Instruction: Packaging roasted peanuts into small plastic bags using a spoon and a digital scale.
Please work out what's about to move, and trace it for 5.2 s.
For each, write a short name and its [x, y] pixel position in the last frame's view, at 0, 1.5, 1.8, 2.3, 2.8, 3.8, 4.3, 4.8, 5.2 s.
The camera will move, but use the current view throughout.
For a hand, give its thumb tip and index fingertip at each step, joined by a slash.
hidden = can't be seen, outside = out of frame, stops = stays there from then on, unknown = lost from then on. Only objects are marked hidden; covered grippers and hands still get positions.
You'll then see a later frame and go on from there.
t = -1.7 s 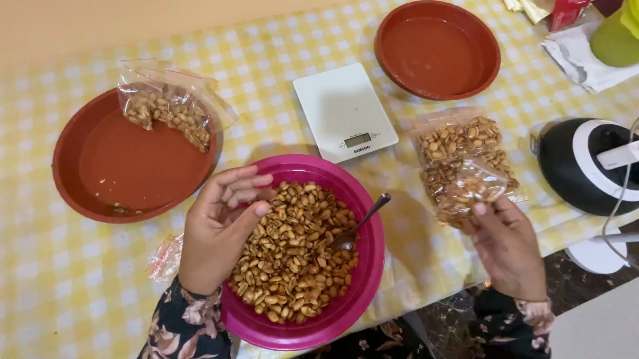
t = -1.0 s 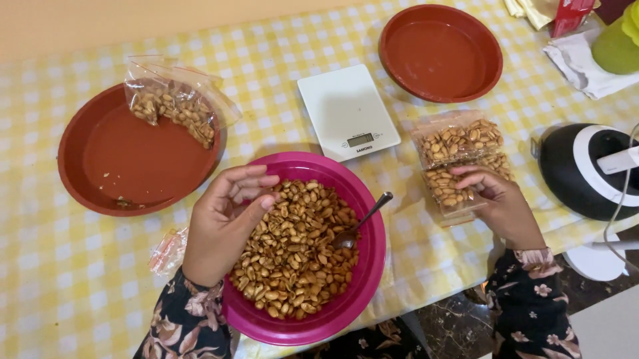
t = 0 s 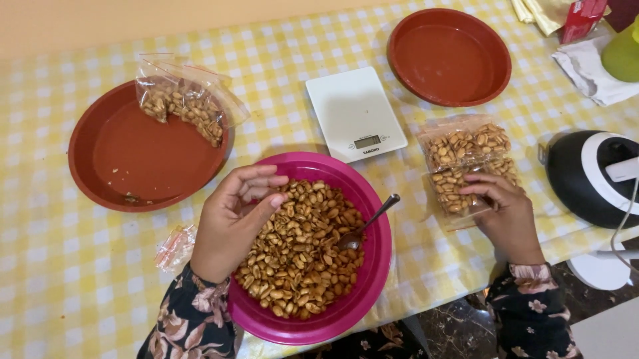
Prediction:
small zip bag of peanuts: [156, 98] [156, 98] [156, 98] [156, 98] [156, 98] [158, 88] [152, 97] [246, 153] [266, 166]
left hand: [280, 198]/[276, 171] [277, 194]/[273, 168] [277, 193]/[274, 167] [277, 191]/[274, 167] [279, 188]/[277, 167] [188, 123]/[176, 103] [155, 110]/[132, 86] [254, 179]/[214, 127] [257, 180]/[240, 151]
right hand: [475, 209]/[461, 192] [431, 194]/[462, 168] [431, 194]/[460, 171] [419, 212]/[447, 178] [390, 114]/[384, 110] [352, 125]/[347, 123] [359, 122]/[355, 118] [381, 113]/[374, 108] [387, 112]/[377, 111]

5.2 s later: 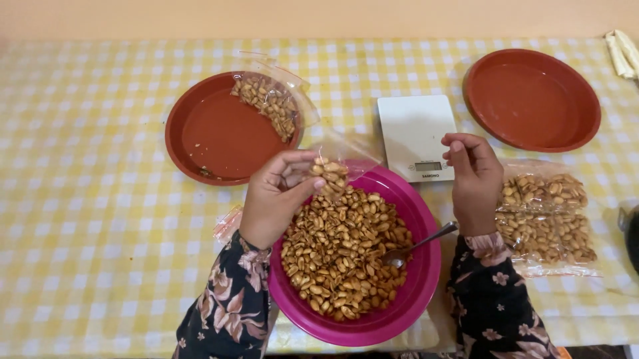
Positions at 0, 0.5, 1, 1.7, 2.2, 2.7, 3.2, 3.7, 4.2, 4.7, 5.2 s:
small zip bag of peanuts: [335, 169] [283, 136] [322, 163] [350, 193] [352, 199] [352, 201] [412, 151] [431, 130] stops
left hand: [323, 179]/[314, 150] [275, 155]/[274, 139] [317, 191]/[303, 153] [343, 205]/[348, 187] [347, 218]/[341, 187] [341, 199]/[343, 184] [335, 193]/[331, 148] [312, 181]/[315, 155] [308, 179]/[314, 162] stops
right hand: [458, 142]/[448, 138] [403, 161]/[387, 164] [402, 172]/[391, 161] [371, 228]/[368, 187] [377, 210]/[376, 205] [375, 213]/[378, 210] [447, 149]/[447, 157] [461, 130]/[458, 135] [492, 136]/[494, 126] [491, 141]/[481, 137] [463, 140]/[463, 127]

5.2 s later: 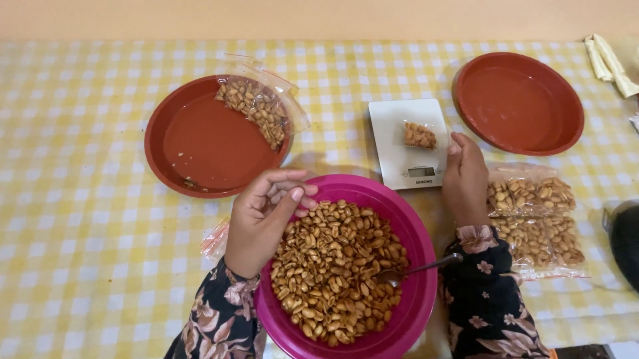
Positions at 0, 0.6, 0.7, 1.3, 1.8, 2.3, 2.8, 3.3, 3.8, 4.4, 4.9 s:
small zip bag of peanuts: [423, 136] [425, 138] [425, 137] [431, 153] [404, 223] [341, 221] [334, 221] [339, 225] stops
left hand: [299, 190]/[305, 173] [301, 193]/[307, 173] [301, 193]/[307, 173] [300, 194]/[306, 175] [319, 215]/[328, 199] [342, 228]/[336, 219] [331, 221]/[337, 220] [337, 222]/[339, 220] [340, 226]/[335, 220] [358, 241]/[335, 226] [340, 222]/[337, 232]
right hand: [455, 146]/[454, 133] [450, 147]/[450, 138] [449, 145]/[450, 137] [445, 156]/[449, 143] [425, 226]/[421, 236] [339, 240]/[346, 234] [335, 240]/[340, 236] [339, 223]/[345, 214] [343, 224]/[342, 224] [340, 231]/[341, 220] [344, 224]/[342, 216]

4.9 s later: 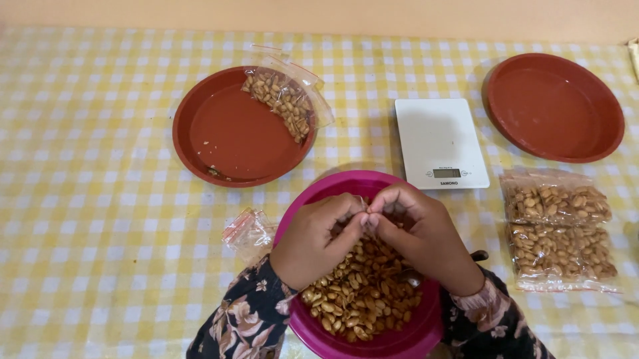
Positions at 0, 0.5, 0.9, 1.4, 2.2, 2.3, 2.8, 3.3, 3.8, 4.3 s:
small zip bag of peanuts: [365, 215] [368, 244] [370, 246] [367, 223] [366, 224] [365, 218] [352, 219] [356, 225] [331, 194] [351, 210]
left hand: [367, 216]/[363, 225] [371, 233]/[362, 252] [371, 239]/[361, 260] [357, 220]/[343, 237] [376, 238]/[373, 201] [376, 233]/[370, 198] [371, 236]/[372, 192] [383, 241]/[375, 201] [341, 201]/[344, 165] [364, 227]/[372, 185]
right hand: [370, 218]/[368, 210] [366, 238]/[365, 242] [365, 242]/[366, 248] [376, 213]/[383, 213] [379, 215]/[380, 214] [386, 201]/[385, 197] [360, 239]/[351, 224] [377, 227]/[363, 212] [382, 224]/[379, 199] [373, 227]/[362, 218]

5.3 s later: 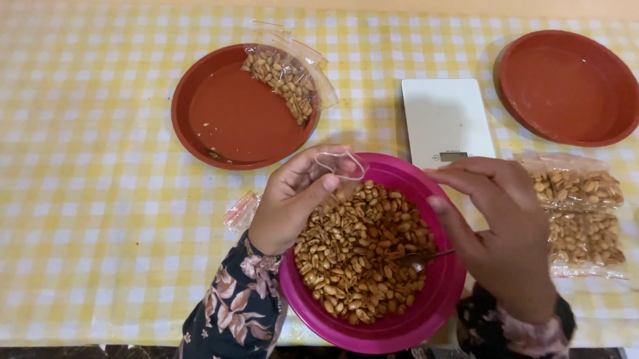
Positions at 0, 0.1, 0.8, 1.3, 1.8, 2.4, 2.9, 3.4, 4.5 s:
small zip bag of peanuts: [338, 177] [330, 174] [323, 169] [323, 169] [324, 168] [325, 168] [326, 167] [327, 169] [333, 171]
metal spoon: [440, 253] [440, 253] [408, 196] [390, 178] [390, 181] [389, 175] [390, 179] [388, 180] [395, 184]
left hand: [337, 177]/[349, 149] [327, 171]/[338, 144] [318, 165]/[328, 136] [320, 166]/[328, 139] [321, 165]/[330, 140] [322, 167]/[329, 139] [322, 167]/[330, 140] [323, 167]/[331, 141] [331, 172]/[335, 143]
right hand: [429, 197]/[432, 173] [455, 215]/[466, 190] [426, 182]/[420, 187] [401, 184]/[400, 175] [425, 156]/[412, 171] [414, 173]/[406, 173] [412, 162]/[405, 170] [415, 160]/[405, 173] [433, 148]/[421, 168]

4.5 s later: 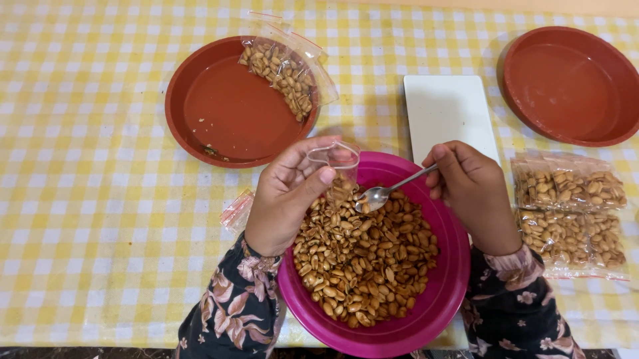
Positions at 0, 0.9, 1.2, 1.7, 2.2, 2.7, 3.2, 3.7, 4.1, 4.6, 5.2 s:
small zip bag of peanuts: [335, 171] [350, 181] [302, 165] [279, 149] [297, 157] [307, 158] [312, 158] [311, 158] [312, 158] [317, 164] [355, 193]
metal spoon: [398, 184] [405, 176] [398, 168] [387, 186] [383, 185] [377, 192] [376, 196] [380, 191] [373, 197] [370, 204] [422, 176]
left hand: [333, 172]/[338, 141] [358, 188]/[363, 158] [282, 148]/[291, 124] [252, 133]/[272, 112] [289, 142]/[293, 111] [304, 150]/[299, 113] [308, 152]/[301, 112] [310, 153]/[301, 112] [313, 155]/[302, 110] [320, 160]/[312, 114] [356, 206]/[364, 160]
right hand: [437, 147]/[425, 168] [483, 205]/[457, 195] [451, 158]/[428, 167] [414, 166]/[399, 181] [417, 164]/[400, 179] [409, 169]/[393, 184] [404, 177]/[391, 192] [408, 172]/[394, 184] [402, 177]/[386, 191] [407, 173]/[391, 193] [511, 189]/[482, 185]

